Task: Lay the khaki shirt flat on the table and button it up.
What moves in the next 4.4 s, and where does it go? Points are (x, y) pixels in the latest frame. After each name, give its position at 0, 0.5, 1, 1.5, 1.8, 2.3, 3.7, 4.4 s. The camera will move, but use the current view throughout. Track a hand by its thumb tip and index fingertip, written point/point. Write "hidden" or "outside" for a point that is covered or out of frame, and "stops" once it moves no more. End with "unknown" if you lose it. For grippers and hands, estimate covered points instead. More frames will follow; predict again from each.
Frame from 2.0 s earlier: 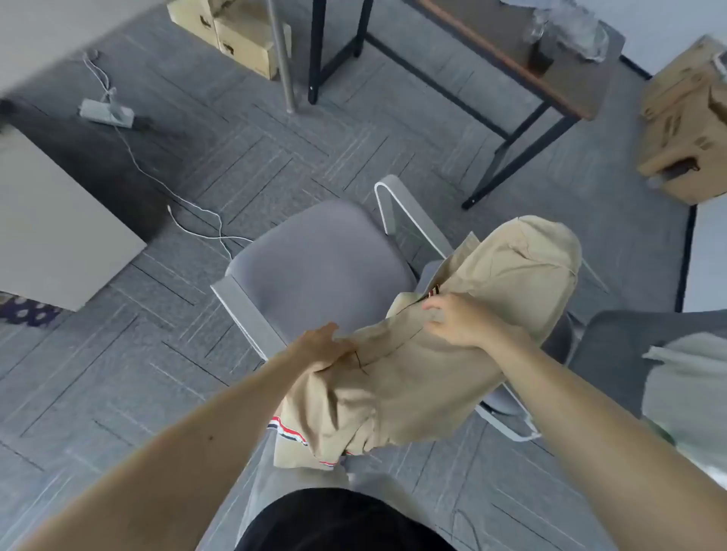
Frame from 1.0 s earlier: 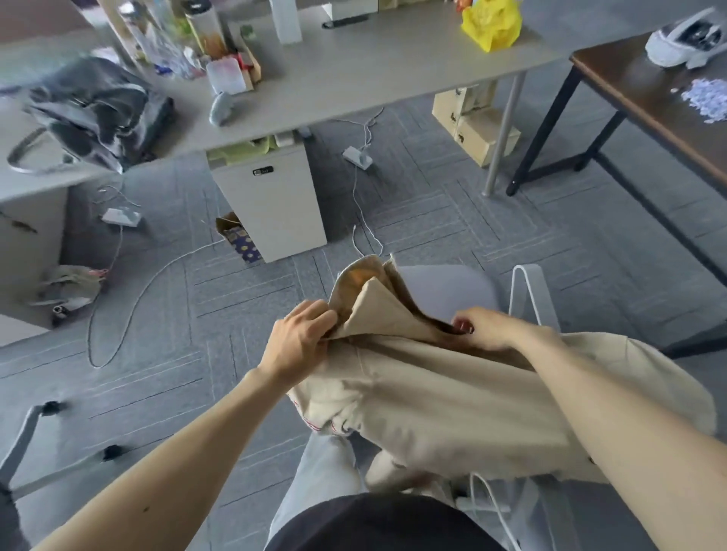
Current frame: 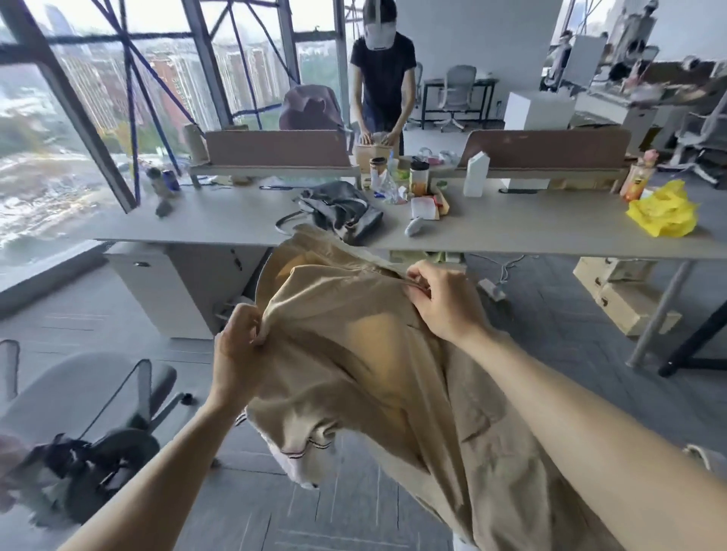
khaki shirt: (403, 381) (167, 366) (175, 302) (162, 252) (145, 216) (161, 188) (229, 190) (236, 216)
left hand: (260, 338)/(261, 331) (134, 356)/(131, 311) (139, 287)/(140, 277) (157, 219)/(157, 208) (150, 176)/(146, 187) (170, 148)/(163, 152) (215, 165)/(214, 167) (217, 206)/(208, 212)
right hand: (402, 287)/(407, 278) (237, 276)/(233, 267) (201, 238)/(178, 232) (174, 205)/(152, 198) (174, 178)/(156, 170) (182, 169)/(193, 159) (266, 159)/(266, 163) (265, 211)/(271, 215)

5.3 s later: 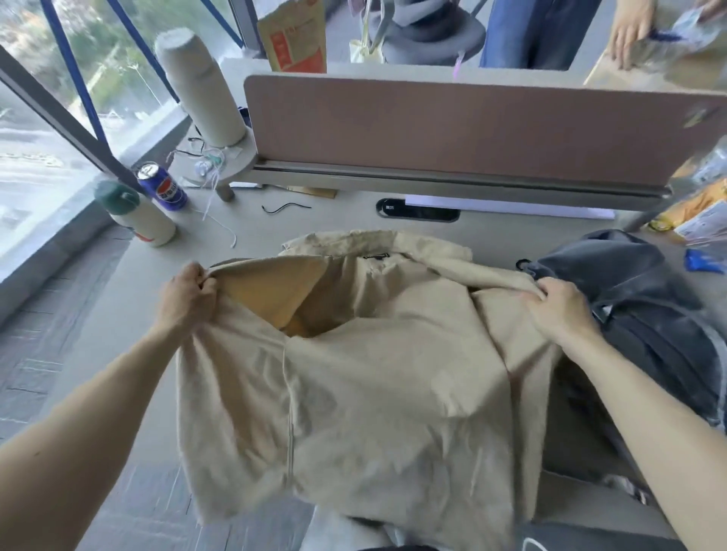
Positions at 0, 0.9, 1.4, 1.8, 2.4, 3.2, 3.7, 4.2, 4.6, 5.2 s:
khaki shirt: (369, 381) (379, 403) (381, 393) (373, 385) (367, 372) (361, 348) (369, 358) (376, 380) (373, 387) (363, 435)
left hand: (207, 280)/(203, 287) (334, 355)/(337, 351) (299, 336)/(289, 343) (266, 269)/(267, 263) (290, 275)/(279, 274) (340, 237)/(337, 229) (335, 296)/(340, 275) (250, 416)/(237, 390) (220, 430)/(208, 429) (266, 506)/(246, 501)
right hand: (526, 291)/(537, 307) (417, 367)/(399, 351) (483, 354)/(491, 367) (529, 293)/(538, 312) (513, 271)/(507, 275) (417, 267)/(418, 273) (399, 309)/(399, 293) (454, 404)/(472, 389) (479, 471)/(488, 465) (433, 521)/(463, 547)

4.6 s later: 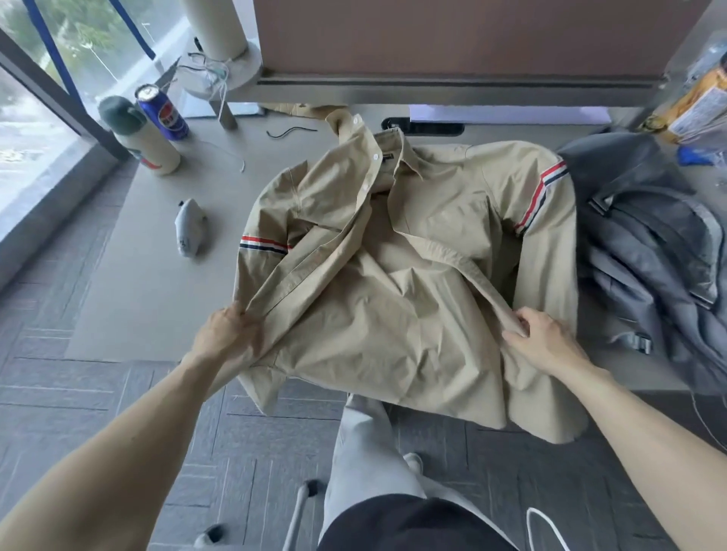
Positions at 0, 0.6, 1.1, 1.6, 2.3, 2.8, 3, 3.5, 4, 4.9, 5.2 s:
khaki shirt: (398, 278) (400, 299) (401, 299) (399, 288) (396, 282) (398, 280) (395, 282) (390, 279) (390, 289) (400, 284) (398, 284)
left hand: (256, 327)/(244, 328) (316, 365)/(297, 363) (383, 430)/(379, 399) (370, 354)/(366, 337) (311, 310)/(318, 308) (299, 316)/(286, 309) (358, 362)/(334, 359) (340, 359)/(330, 356) (339, 369)/(347, 359) (381, 342)/(391, 332) (377, 282)/(397, 274)
right hand: (505, 333)/(512, 328) (473, 356)/(503, 366) (423, 428)/(413, 391) (421, 388)/(417, 375) (477, 323)/(485, 337) (519, 339)/(535, 331) (468, 371)/(483, 365) (443, 366)/(453, 362) (407, 397)/(407, 369) (406, 384)/(413, 374) (401, 351)/(412, 366)

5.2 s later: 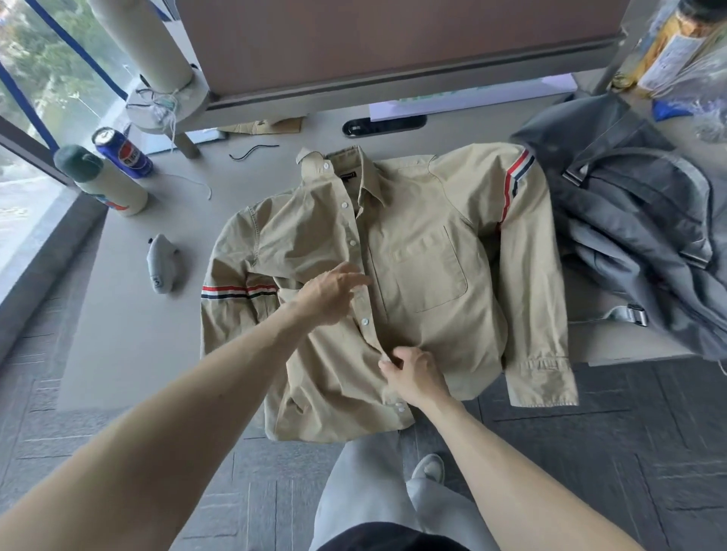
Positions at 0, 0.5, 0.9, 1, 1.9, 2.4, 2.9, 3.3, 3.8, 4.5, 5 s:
khaki shirt: (375, 290) (380, 286) (376, 283) (373, 282) (378, 278) (367, 267) (369, 257) (374, 253) (370, 247) stops
left hand: (350, 292)/(370, 280) (356, 276)/(378, 271) (355, 276)/(361, 272) (353, 276)/(359, 270) (375, 266)/(378, 251) (317, 179)/(300, 154) (313, 134)/(301, 170) (302, 167)/(302, 160) (299, 181)/(307, 194) (324, 159)/(324, 140) (343, 146)/(334, 143)
right hand: (383, 359)/(397, 373) (391, 361)/(412, 380) (387, 357)/(413, 376) (386, 358)/(414, 375) (391, 354)/(417, 370) (380, 222)/(381, 220) (355, 171)/(376, 179) (378, 153)/(372, 150) (366, 174)/(372, 165) (362, 167)/(370, 143) (368, 179)/(371, 175)

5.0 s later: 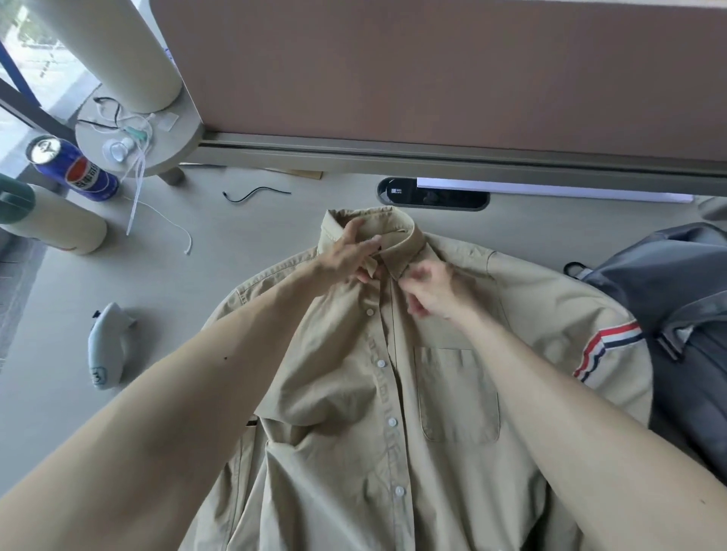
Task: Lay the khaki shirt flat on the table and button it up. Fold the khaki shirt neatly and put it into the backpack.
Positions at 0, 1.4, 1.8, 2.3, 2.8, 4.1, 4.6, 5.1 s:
khaki shirt: (392, 386) (403, 427) (397, 433) (374, 459) (314, 476) (360, 443) (372, 451) (371, 445)
left hand: (377, 238)/(365, 220) (172, 503)/(167, 493) (78, 502)/(38, 529) outside outside outside outside outside
right hand: (402, 286)/(407, 278) (304, 469)/(299, 432) (309, 497)/(319, 434) (285, 458)/(295, 444) (241, 490)/(256, 427) (319, 535)/(327, 480) (363, 513)/(379, 479) (370, 514)/(384, 519)

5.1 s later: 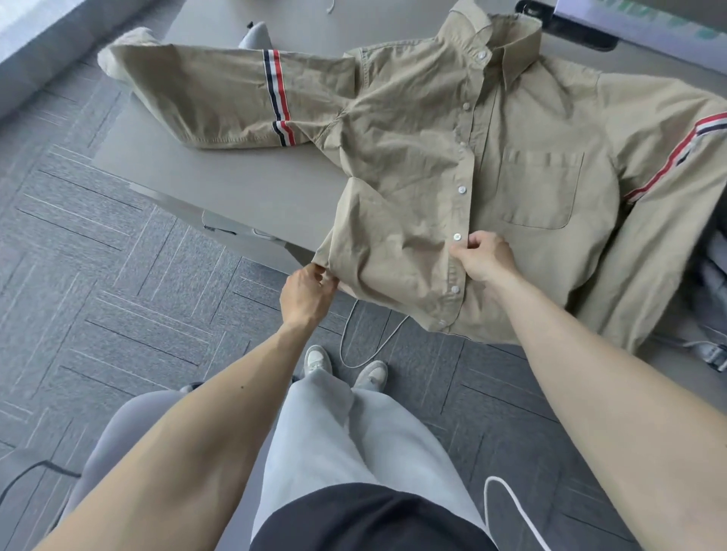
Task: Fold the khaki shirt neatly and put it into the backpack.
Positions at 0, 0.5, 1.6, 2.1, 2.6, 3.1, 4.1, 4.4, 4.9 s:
left hand: (334, 273)/(326, 276) (335, 268)/(329, 273) (278, 273)/(279, 283) (319, 287)/(300, 293) (313, 249)/(303, 268) (293, 273)/(288, 289) (451, 160)/(457, 149) (466, 130)/(471, 121) (479, 155)/(448, 146)
right hand: (450, 242)/(458, 253) (382, 250)/(392, 199) (383, 262)/(401, 204) (382, 249)/(398, 190) (372, 254)/(391, 197) (378, 257)/(400, 202) (510, 236)/(521, 225) (509, 212)/(509, 206) (502, 219)/(503, 207)

